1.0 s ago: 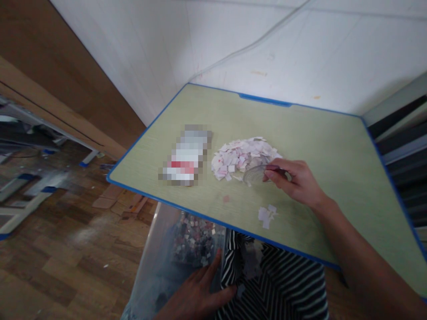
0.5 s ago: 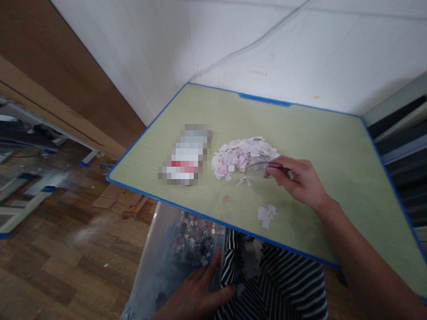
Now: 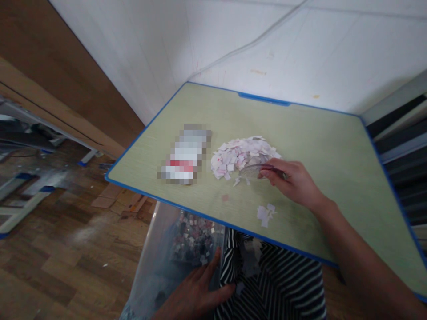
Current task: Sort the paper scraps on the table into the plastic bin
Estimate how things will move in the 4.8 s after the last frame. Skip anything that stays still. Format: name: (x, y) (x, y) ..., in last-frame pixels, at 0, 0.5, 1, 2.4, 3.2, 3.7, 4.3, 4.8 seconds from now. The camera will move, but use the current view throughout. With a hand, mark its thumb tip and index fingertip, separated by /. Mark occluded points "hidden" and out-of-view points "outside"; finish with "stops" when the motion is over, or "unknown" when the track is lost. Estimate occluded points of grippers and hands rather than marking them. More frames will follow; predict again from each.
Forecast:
clear plastic protractor: (253, 172) (256, 176) (264, 184) (255, 181) (265, 181) (247, 193) (255, 190) (250, 190)
left hand: (216, 298)/(233, 277) (216, 296)/(236, 282) (211, 297)/(233, 285) (215, 296)/(235, 282) (208, 302)/(233, 287) (208, 302)/(233, 285) (211, 300)/(233, 285) (209, 307)/(235, 287)
right hand: (263, 171)/(261, 175) (265, 174)/(267, 183) (268, 179)/(274, 188) (263, 181)/(266, 187) (274, 177)/(277, 185) (255, 189)/(257, 196) (258, 188)/(261, 195) (258, 195)/(254, 197)

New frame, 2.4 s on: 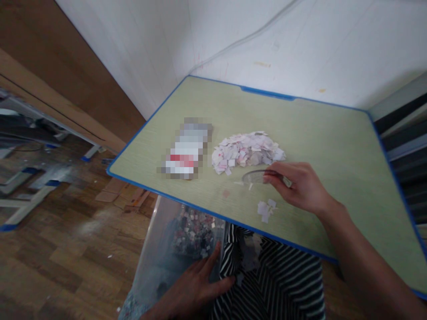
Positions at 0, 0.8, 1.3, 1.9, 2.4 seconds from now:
clear plastic protractor: (256, 177) (266, 177) (248, 188) (256, 185) (251, 186)
left hand: (214, 288)/(235, 275) (208, 293)/(232, 279) (208, 293)/(232, 278) (210, 291)/(232, 278) (208, 298)/(235, 279)
right hand: (264, 176)/(267, 183) (275, 172)/(278, 181) (256, 185)/(258, 191) (259, 183)/(262, 190) (259, 190)/(254, 193)

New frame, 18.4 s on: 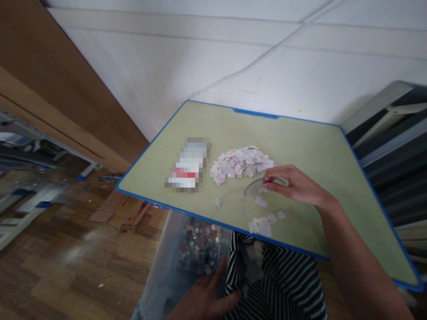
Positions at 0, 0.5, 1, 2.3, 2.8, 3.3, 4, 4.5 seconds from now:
clear plastic protractor: (256, 188) (260, 182) (259, 186) (265, 226) (281, 225) (248, 194) (215, 200) (221, 194)
small cluster of white paper scraps: (262, 225) (262, 225) (262, 225) (275, 240) hidden hidden hidden hidden
right hand: (260, 185)/(267, 192) (267, 180)/(270, 185) (266, 185)/(273, 192) (275, 226)/(278, 236) (291, 227)/(294, 237) (257, 197)/(257, 205) (224, 201)/(226, 208) (228, 197)/(229, 204)

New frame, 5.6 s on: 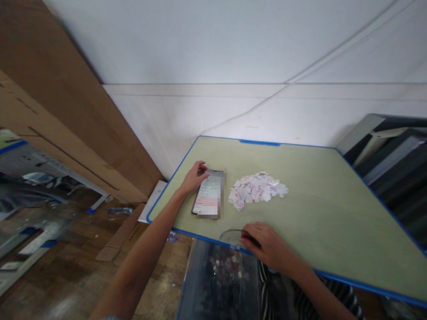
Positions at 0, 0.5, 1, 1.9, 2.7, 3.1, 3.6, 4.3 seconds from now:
clear plastic protractor: (233, 236) (234, 236) (234, 238) (236, 232) (257, 204) (254, 197) (250, 203) (254, 197)
left hand: (210, 168)/(209, 164) (209, 164)/(207, 161) (211, 178)/(212, 163) (209, 169)/(210, 163) (211, 170)/(212, 166) (210, 168)/(211, 166) (210, 169)/(211, 166) (212, 180)/(213, 168)
right hand: (241, 237)/(243, 243) (242, 237)/(243, 242) (241, 240)/(243, 245) (245, 232)/(245, 239) (264, 208)/(264, 213) (261, 196)/(259, 200) (258, 199)/(259, 205) (262, 195)/(261, 202)

